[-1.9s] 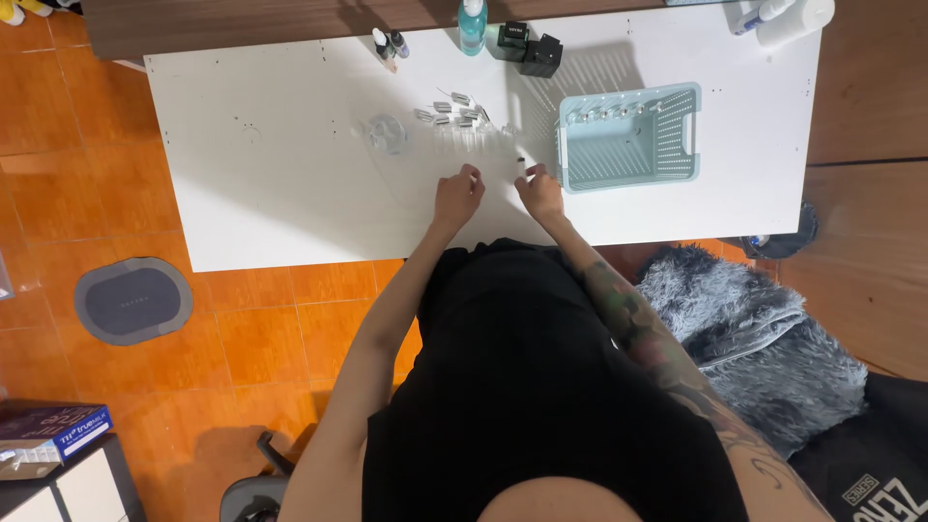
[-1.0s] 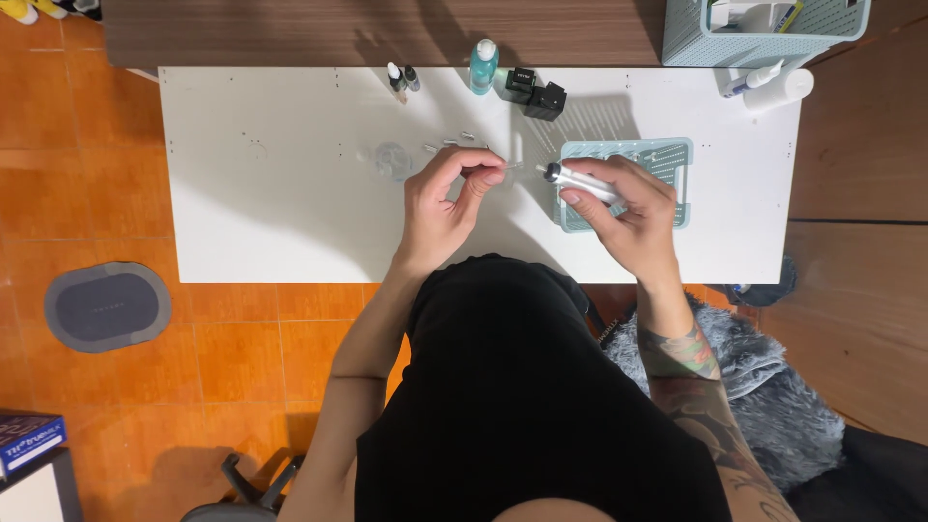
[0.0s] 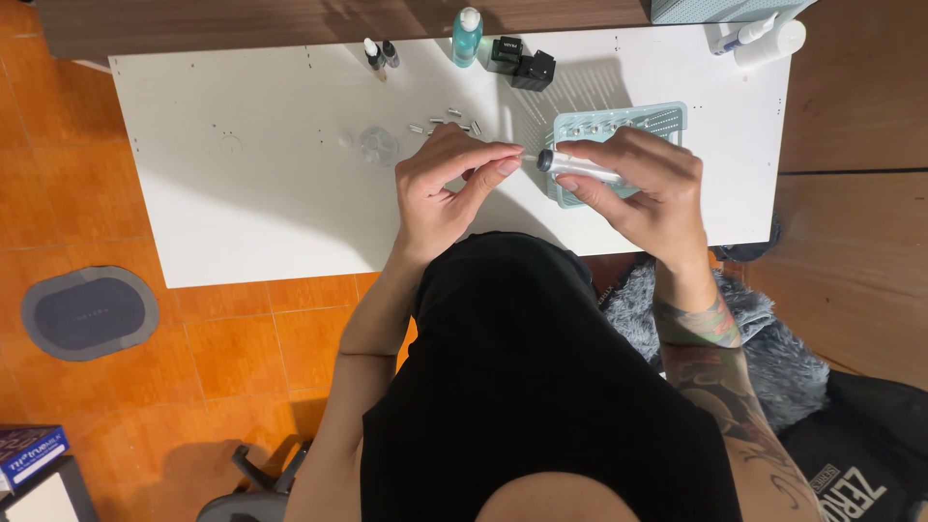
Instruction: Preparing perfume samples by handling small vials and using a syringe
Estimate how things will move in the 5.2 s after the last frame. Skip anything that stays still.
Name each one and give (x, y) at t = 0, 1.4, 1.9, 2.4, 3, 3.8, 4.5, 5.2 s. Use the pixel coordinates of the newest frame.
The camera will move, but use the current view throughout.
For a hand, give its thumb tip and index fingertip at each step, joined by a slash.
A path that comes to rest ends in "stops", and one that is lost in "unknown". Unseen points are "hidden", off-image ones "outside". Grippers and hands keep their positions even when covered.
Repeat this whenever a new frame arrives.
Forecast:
clear plastic syringe: (583, 168) (601, 177) (642, 146) (634, 153) (643, 155) (646, 165) (643, 158) (633, 160)
thin clear tube with blue adapter: (526, 155) (546, 172) (494, 150) (491, 153) (492, 155) (506, 165) (506, 165) (494, 167)
left hand: (514, 160)/(520, 146) (535, 173)/(544, 164) (485, 150)/(516, 147) (477, 166)/(504, 153) (520, 181)/(506, 138) (510, 181)/(524, 149) (501, 182)/(514, 141) (505, 191)/(498, 131)
right hand: (555, 174)/(555, 150) (572, 184)/(570, 163) (608, 154)/(616, 130) (607, 160)/(612, 133) (618, 157)/(625, 132) (616, 170)/(626, 150) (610, 161)/(615, 144) (602, 163)/(608, 145)

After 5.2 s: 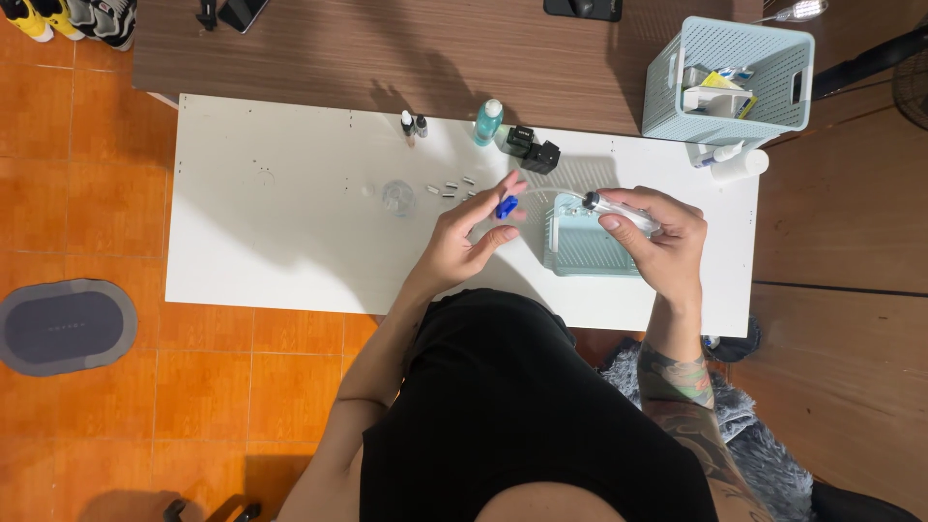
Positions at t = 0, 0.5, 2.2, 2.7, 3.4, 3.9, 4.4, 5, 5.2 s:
clear plastic syringe: (624, 213) (565, 225) (508, 216) (516, 215) (505, 203) (499, 200) (504, 195) (507, 201) (509, 205)
thin clear tube with blue adapter: (508, 206) (465, 218) (424, 196) (430, 194) (422, 188) (420, 184) (428, 175) stops
left hand: (514, 228)/(515, 175) (551, 241)/(540, 245) (491, 212)/(498, 188) (504, 212)/(513, 191) (497, 208)/(500, 186) (484, 205)/(492, 179) (497, 197)/(499, 166) (490, 196)/(493, 169) (491, 197)/(493, 171)
right hand: (598, 213)/(603, 199) (541, 229)/(548, 191) unknown

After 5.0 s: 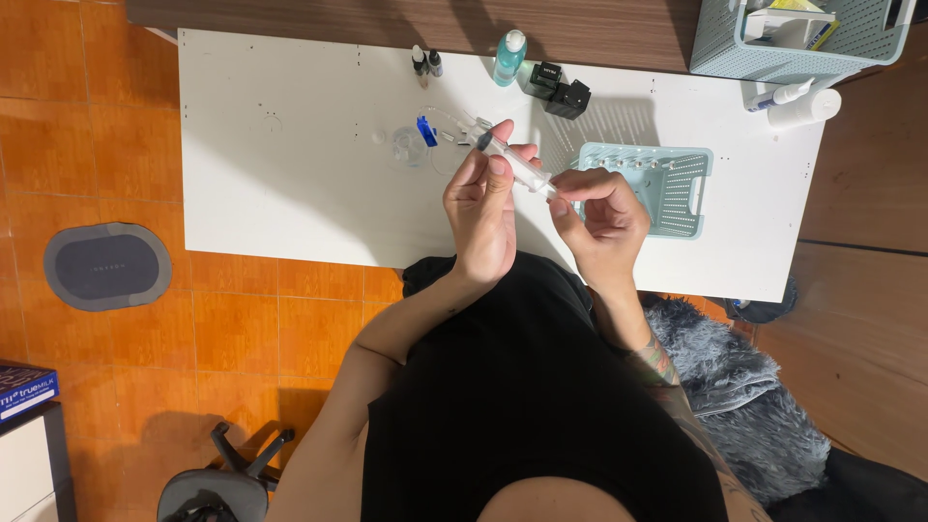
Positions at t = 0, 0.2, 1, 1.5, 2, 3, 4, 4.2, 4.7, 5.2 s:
clear plastic syringe: (518, 165) (521, 170) (520, 169) (519, 170) (523, 172) (532, 175) (552, 177) (550, 178) (557, 201) (565, 210)
thin clear tube with blue adapter: (426, 130) (429, 130) (430, 131) (427, 128) (426, 127) (429, 129) (440, 145) (436, 144) (450, 143) (453, 156)
left hand: (499, 159)/(505, 126) (500, 160)/(504, 129) (498, 160)/(505, 128) (492, 159)/(502, 126) (489, 154)/(498, 122) (497, 161)/(503, 128) (509, 159)/(523, 133) (505, 160)/(519, 134) (512, 171)/(534, 152) (523, 175)/(540, 165)
right hand: (550, 197)/(562, 195) (557, 202)/(569, 200) (572, 211)/(583, 210) (575, 216)/(588, 216) (579, 219)/(592, 218) (593, 218)/(604, 216) (627, 223)/(640, 209) (624, 226)/(637, 210) (609, 305)/(579, 177) (658, 286)/(575, 179)

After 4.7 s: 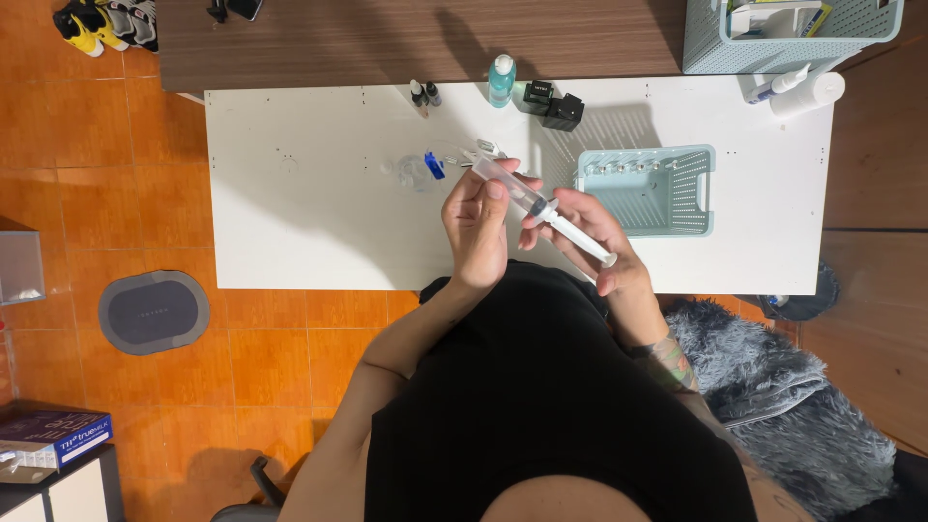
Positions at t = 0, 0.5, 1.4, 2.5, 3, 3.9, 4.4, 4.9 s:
clear plastic syringe: (539, 207) (547, 215) (554, 219) (556, 221) (555, 222) stops
thin clear tube with blue adapter: (434, 164) (436, 175) (439, 188) (443, 194) (445, 194) (451, 194) stops
left hand: (493, 183)/(513, 165) (503, 187)/(520, 176) (514, 197)/(528, 186) (531, 203)/(536, 196) (532, 205)/(538, 196) stops
right hand: (602, 304)/(559, 184) (643, 280)/(552, 185) (637, 263)/(574, 201) (631, 263)/(583, 207) (628, 272)/(584, 212) (613, 272)/(582, 220) (609, 262)/(582, 221) (605, 258)/(583, 221)

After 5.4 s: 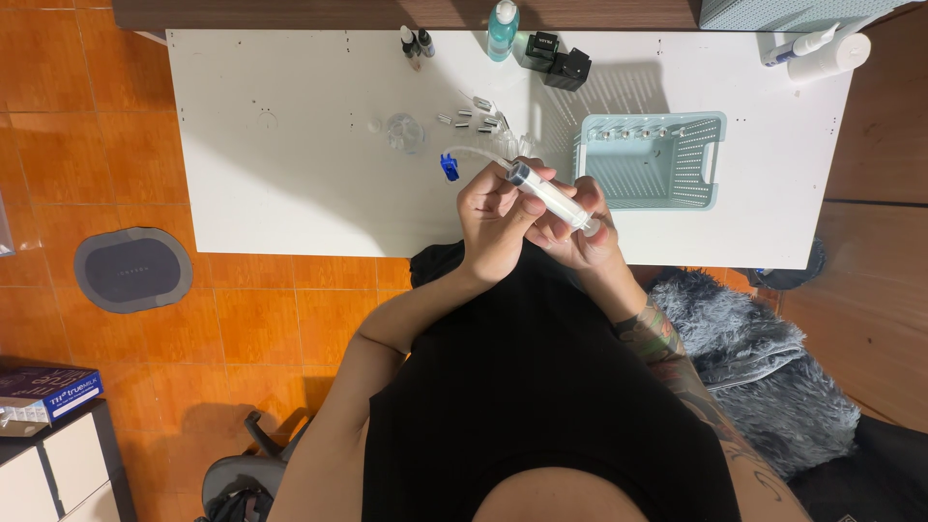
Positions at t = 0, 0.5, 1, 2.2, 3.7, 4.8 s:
clear plastic syringe: (552, 199) (551, 197) (542, 190) (515, 165) stops
thin clear tube with blue adapter: (450, 167) (450, 166) (442, 157) (425, 137) (417, 131) (409, 126)
left hand: (540, 190)/(548, 172) (540, 191)/(549, 172) (530, 185)/(540, 165) (498, 158)/(511, 134) (488, 153)/(501, 126) (477, 144)/(492, 119)
right hand: (608, 235)/(591, 200) (604, 234)/(590, 201) (593, 238)/(581, 192) (549, 195)/(548, 211) (554, 204)/(555, 223) (558, 210)/(559, 229)

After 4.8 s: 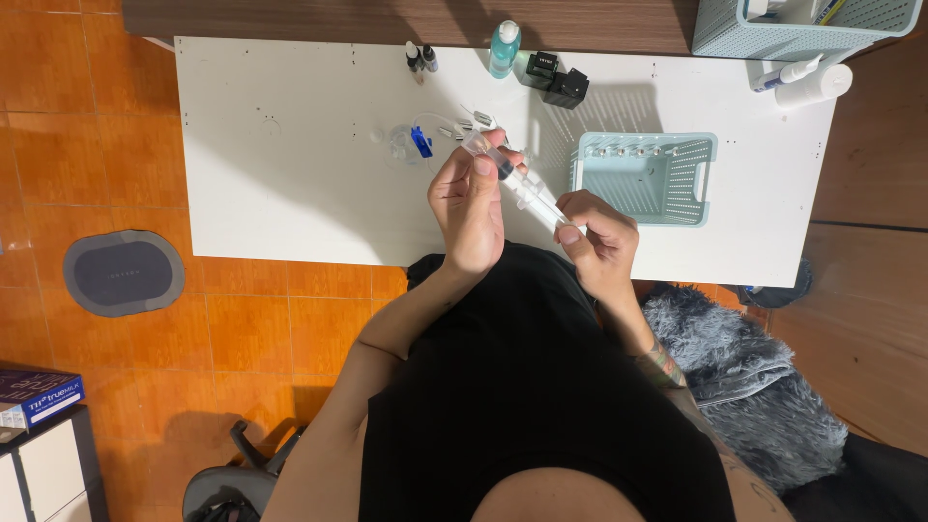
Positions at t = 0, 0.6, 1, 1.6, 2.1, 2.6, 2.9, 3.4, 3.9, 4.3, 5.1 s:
clear plastic syringe: (519, 181) (517, 181) (519, 180) (521, 182) (520, 183) (528, 179) (574, 181) (648, 134) (636, 116) (653, 134) (674, 143)
thin clear tube with blue adapter: (420, 141) (417, 138) (415, 135) (418, 133) (417, 133) (420, 139) (475, 144) (523, 166) (528, 212) hidden hidden
left hand: (485, 160)/(499, 137) (481, 156)/(494, 131) (480, 156)/(492, 129) (479, 152)/(491, 126) (477, 153)/(489, 127) (487, 159)/(499, 128) (517, 160)/(538, 131) (560, 209)/(568, 196) (541, 171)/(549, 160) (560, 183)/(566, 174) (585, 214)/(595, 211)
right hand: (561, 225)/(561, 243) (562, 224)/(564, 243) (565, 225)/(566, 244) (568, 230)/(569, 248) (568, 233)/(568, 250) (590, 233)/(583, 243) (554, 202)/(575, 150) (622, 146)/(615, 126) (618, 137)/(600, 114) (634, 153)/(611, 130) (657, 162)/(638, 136)

